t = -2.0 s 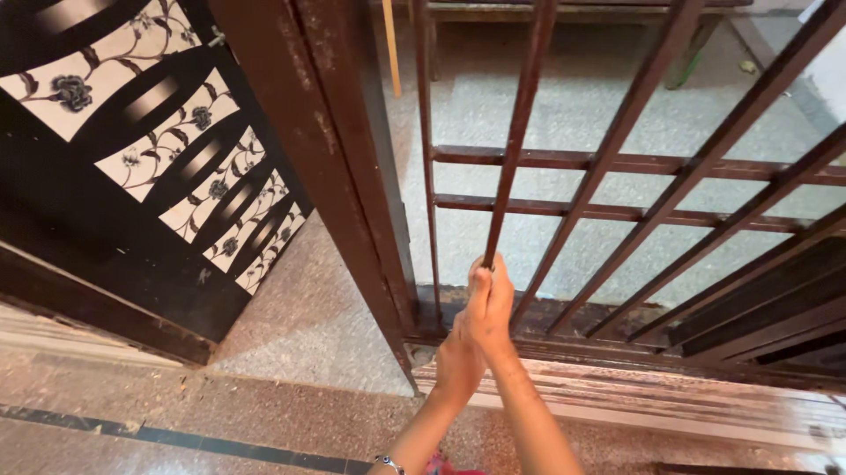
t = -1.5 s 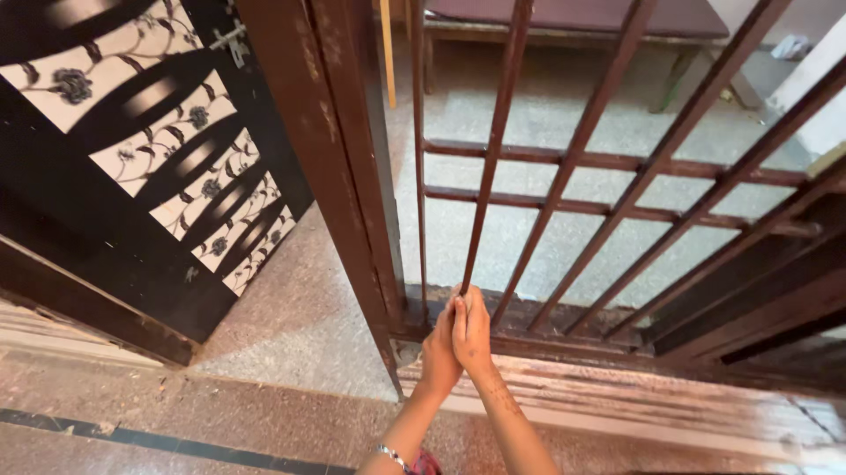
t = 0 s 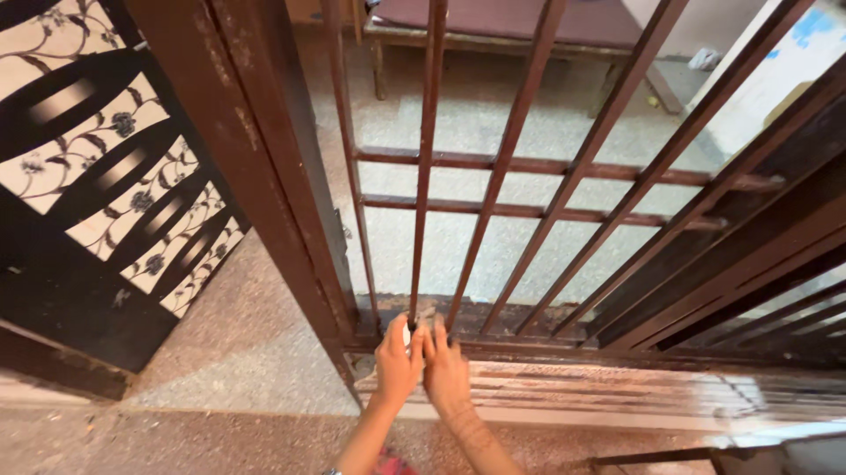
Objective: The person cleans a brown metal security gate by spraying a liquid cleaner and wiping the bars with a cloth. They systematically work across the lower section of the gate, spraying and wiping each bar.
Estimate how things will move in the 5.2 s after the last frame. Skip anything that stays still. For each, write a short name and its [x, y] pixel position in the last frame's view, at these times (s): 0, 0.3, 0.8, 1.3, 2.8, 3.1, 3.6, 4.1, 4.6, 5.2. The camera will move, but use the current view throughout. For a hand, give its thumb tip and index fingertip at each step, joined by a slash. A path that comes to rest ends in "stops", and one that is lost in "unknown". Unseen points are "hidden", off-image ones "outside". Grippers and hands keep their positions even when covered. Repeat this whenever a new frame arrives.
small beige cloth: [427, 318] [430, 318] [425, 315] [428, 311] [437, 310] [475, 230] [443, 312] [532, 228] [490, 309] [475, 289]
small clear spray bottle with white nozzle: [406, 338] [405, 331] [407, 328] [408, 328] [404, 330] [401, 334] [401, 327] [457, 305] [449, 304] [450, 301]
left hand: [419, 330]/[406, 316] [419, 324]/[405, 313] [417, 320]/[410, 311] [424, 323]/[410, 312] [419, 323]/[403, 315] [419, 325]/[404, 317] [411, 321]/[402, 317] [474, 293]/[460, 282] [460, 283]/[450, 285] [457, 287]/[449, 285]
right hand: [429, 352]/[428, 324] [417, 326]/[430, 321] [422, 341]/[425, 316] [419, 337]/[425, 322] [451, 319]/[440, 307] [488, 237]/[469, 233] [449, 316]/[442, 309] [524, 234]/[518, 232] [488, 313]/[481, 306] [492, 283]/[480, 286]

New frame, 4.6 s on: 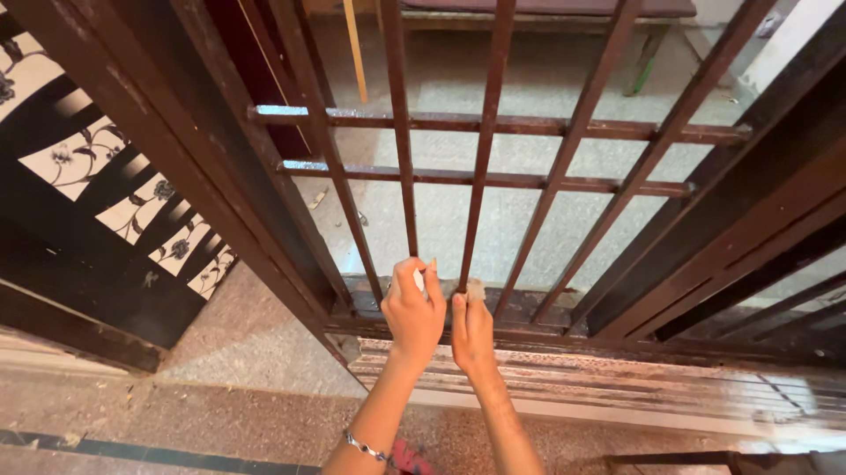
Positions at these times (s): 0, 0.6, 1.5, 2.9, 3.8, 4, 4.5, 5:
small beige cloth: [473, 290] [452, 269] [449, 284] [501, 293] [511, 314] [653, 266] [575, 250] [576, 224]
small clear spray bottle with white nozzle: [419, 282] [422, 280] [415, 278] [481, 294] [475, 291] [485, 339] hidden hidden
left hand: [433, 261]/[420, 263] [430, 265]/[420, 263] [423, 266]/[415, 261] [476, 292]/[479, 272] [473, 290]/[479, 270] [497, 300]/[492, 303] [518, 281]/[523, 265] [516, 277]/[526, 266]
right hand: [468, 294]/[465, 287] [469, 262]/[460, 266] [460, 270]/[453, 275] [507, 294]/[496, 274] [519, 317]/[514, 300] [647, 273]/[651, 250] [564, 268]/[596, 228] [599, 213]/[574, 220]

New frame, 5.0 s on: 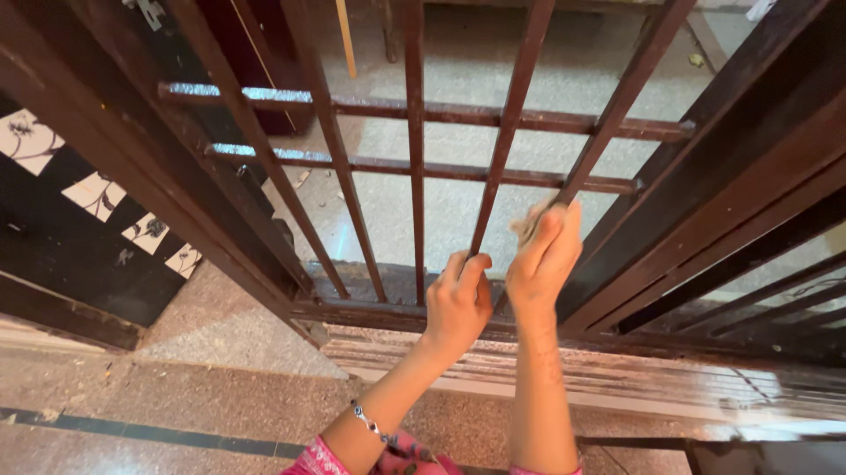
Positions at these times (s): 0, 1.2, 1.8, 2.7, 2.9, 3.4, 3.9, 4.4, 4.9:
small beige cloth: [534, 219] [506, 305] [576, 238] [586, 314] [659, 229] [547, 282] [644, 223] [530, 297] [507, 310]
small clear spray bottle with white nozzle: hidden hidden [474, 284] [478, 346] [478, 347] [481, 317] [456, 308] [465, 301] [469, 326]
left hand: [477, 270]/[485, 260] [480, 275]/[487, 259] [478, 275]/[482, 261] [499, 328]/[447, 296] [506, 329]/[475, 289] [513, 311]/[504, 278] [484, 300]/[477, 271] [485, 281]/[467, 265] [490, 304]/[469, 285]
right hand: [556, 208]/[534, 214] [504, 311]/[508, 300] [579, 236]/[573, 237] [596, 325]/[617, 299] [630, 248]/[658, 221] [559, 278]/[577, 272] [635, 228]/[650, 215] [529, 320]/[541, 302] [495, 319]/[498, 303]

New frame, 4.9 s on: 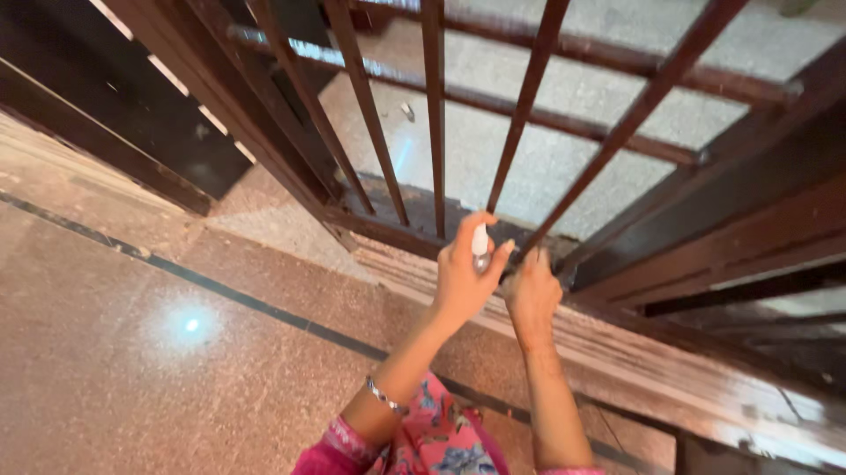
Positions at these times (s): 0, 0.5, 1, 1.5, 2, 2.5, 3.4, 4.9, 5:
small beige cloth: [531, 256] [534, 239] [664, 243] [561, 253] [557, 263] [553, 266] [601, 205] [486, 272] [513, 257]
small clear spray bottle with white nozzle: [481, 259] [472, 265] [463, 264] [477, 271] [470, 272] [450, 273] [456, 255] [420, 277] [417, 278]
left hand: [508, 242]/[491, 218] [500, 256]/[485, 225] [493, 255]/[479, 227] [503, 265]/[493, 233] [496, 266]/[485, 234] [475, 262]/[461, 233] [490, 246]/[461, 208] [445, 265]/[420, 232] [440, 263]/[417, 229]
right hand: [517, 262]/[524, 247] [530, 270]/[540, 229] [676, 270]/[664, 253] [564, 250]/[575, 247] [518, 275]/[537, 247] [556, 257]/[549, 244] [602, 203]/[592, 203] [504, 278]/[510, 262] [531, 260]/[538, 256]

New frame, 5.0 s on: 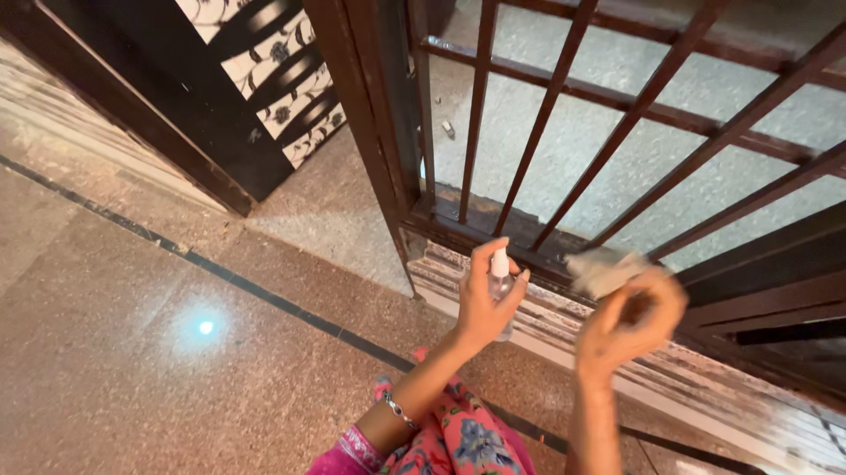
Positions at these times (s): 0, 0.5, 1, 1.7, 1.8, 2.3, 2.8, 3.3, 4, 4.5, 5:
small beige cloth: [605, 273] [558, 250] [549, 262] [549, 255] [554, 245] [554, 196] [522, 252] [518, 227] [532, 112] [525, 230] [505, 219]
small clear spray bottle with white nozzle: [501, 288] [483, 294] [462, 286] [464, 285] [462, 281] [448, 281] [433, 273] [443, 242] [462, 200] [464, 197] [465, 211]
left hand: [524, 275]/[506, 239] [505, 284]/[490, 251] [483, 275]/[467, 244] [486, 276]/[471, 245] [484, 273]/[469, 241] [471, 272]/[456, 240] [454, 262]/[437, 233] [464, 233]/[448, 205] [485, 196]/[470, 159] [484, 196]/[474, 161] [480, 215]/[475, 182]
right hand: [625, 277]/[634, 273] [568, 251]/[580, 247] [531, 277]/[543, 255] [543, 265]/[545, 254] [560, 259]/[567, 251] [564, 191]/[567, 192] [534, 268]/[538, 255] [507, 249]/[508, 227] [541, 133]/[555, 138] [502, 247]/[502, 241] [476, 241]/[486, 222]

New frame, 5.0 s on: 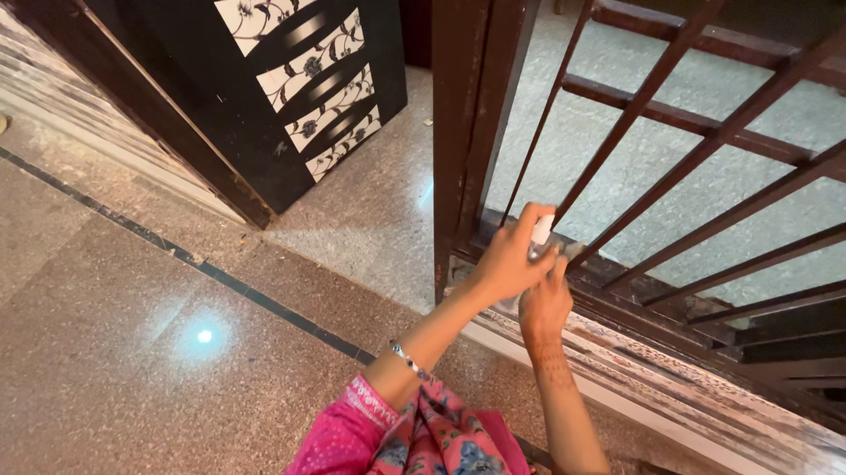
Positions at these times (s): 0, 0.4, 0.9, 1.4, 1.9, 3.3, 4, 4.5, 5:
small beige cloth: [566, 251] [616, 173] [533, 232] [518, 230] [535, 179] [475, 187] [464, 118] [509, 256] [483, 258]
small clear spray bottle with white nozzle: [537, 245] [479, 242] [473, 255] [470, 266] [455, 271] [421, 287] [415, 284] [425, 293] [446, 277]
left hand: [554, 251]/[549, 215] [502, 228]/[485, 195] [495, 244]/[476, 211] [489, 255]/[471, 222] [472, 262]/[457, 230] [437, 276]/[417, 261] [435, 270]/[406, 256] [443, 276]/[418, 255] [461, 274]/[445, 252]
right hand: [533, 273]/[544, 253] [621, 200]/[620, 194] [540, 235]/[547, 238] [497, 259]/[509, 232] [542, 200]/[542, 173] [449, 224]/[456, 183] [457, 161]/[443, 114] [508, 274]/[498, 257] [477, 283]/[480, 255]

